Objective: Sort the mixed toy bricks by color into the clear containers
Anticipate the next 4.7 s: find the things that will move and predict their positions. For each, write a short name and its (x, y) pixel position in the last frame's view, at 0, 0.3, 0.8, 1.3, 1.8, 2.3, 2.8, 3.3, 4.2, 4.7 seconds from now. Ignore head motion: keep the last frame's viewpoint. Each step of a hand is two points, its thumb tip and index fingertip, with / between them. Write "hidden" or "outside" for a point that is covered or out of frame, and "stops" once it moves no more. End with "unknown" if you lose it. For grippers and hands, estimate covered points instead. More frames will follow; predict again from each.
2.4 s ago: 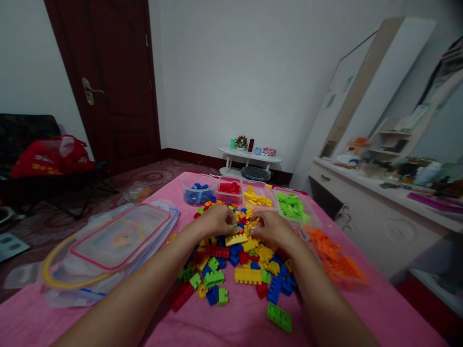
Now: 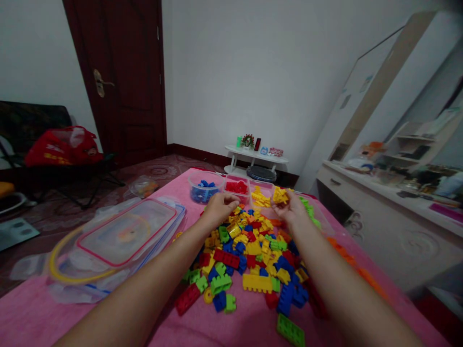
handful of yellow bricks: (279, 197) (262, 197) hidden hidden hidden hidden hidden hidden hidden hidden
small orange brick: hidden hidden (255, 222) (287, 206) (352, 243) hidden hidden hidden hidden hidden
handful of yellow bricks: hidden hidden hidden hidden hidden hidden hidden (254, 252) (268, 241) (258, 259)
left hand: (238, 203)/(240, 203) (236, 207)/(237, 207) (239, 235)/(243, 220) (238, 236)/(241, 231) (237, 236)/(239, 230) (236, 237)/(239, 231) (238, 239)/(236, 233) (242, 242)/(247, 237) (224, 240)/(227, 236) (223, 245)/(227, 238)
right hand: (286, 187)/(282, 191) (266, 187)/(266, 190) (254, 225)/(247, 217) (292, 198)/(288, 201) (346, 223)/(342, 233) (278, 233)/(274, 227) (273, 250)/(265, 236) (260, 258)/(254, 247) (266, 251)/(263, 242) (256, 268)/(260, 258)

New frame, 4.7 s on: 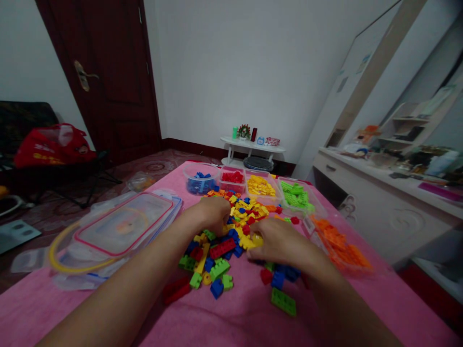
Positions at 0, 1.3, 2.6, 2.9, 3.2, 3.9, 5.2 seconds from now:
handful of yellow bricks: (252, 241) (308, 200) hidden hidden hidden hidden hidden
left hand: (220, 231)/(223, 224) (241, 189)/(241, 190) (223, 208)/(228, 206) (226, 210)/(225, 205) (238, 207)/(235, 209) (220, 179)/(223, 178) (219, 173)/(219, 171)
right hand: (251, 249)/(254, 240) (315, 192)/(308, 186) (253, 224)/(248, 217) (254, 223)/(257, 217) (249, 233)/(246, 224) (230, 250)/(218, 248) (208, 245)/(196, 234)

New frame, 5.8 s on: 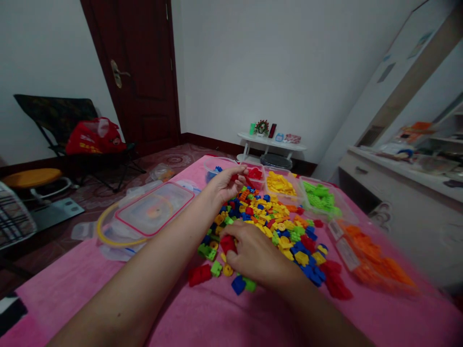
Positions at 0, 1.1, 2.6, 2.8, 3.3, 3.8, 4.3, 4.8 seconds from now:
handful of red bricks: hidden (259, 207) (242, 185) (252, 196) (254, 181) (268, 169) hidden hidden
long red brick: (200, 275) (200, 275) (232, 233) (279, 193) hidden hidden hidden hidden
left hand: (245, 169)/(244, 169) (268, 197)/(267, 200) (246, 171)/(255, 179) (256, 176)/(266, 187) (251, 171)/(255, 175) unknown
right hand: (235, 247)/(226, 242) (279, 207)/(272, 197) (234, 241)/(227, 232) (273, 199)/(273, 186) (322, 178)/(319, 171) (321, 179)/(315, 176) (269, 244)/(258, 231) (260, 253)/(249, 230)

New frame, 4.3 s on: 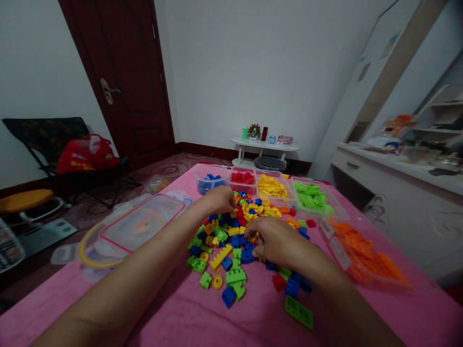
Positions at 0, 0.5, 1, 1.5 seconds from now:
left hand: (233, 212)/(233, 210) (226, 228)/(230, 221) (226, 223)/(232, 219) (231, 243)/(237, 242)
right hand: (258, 250)/(247, 237) (250, 260)/(239, 238) (263, 246)/(255, 243) (257, 278)/(246, 253)

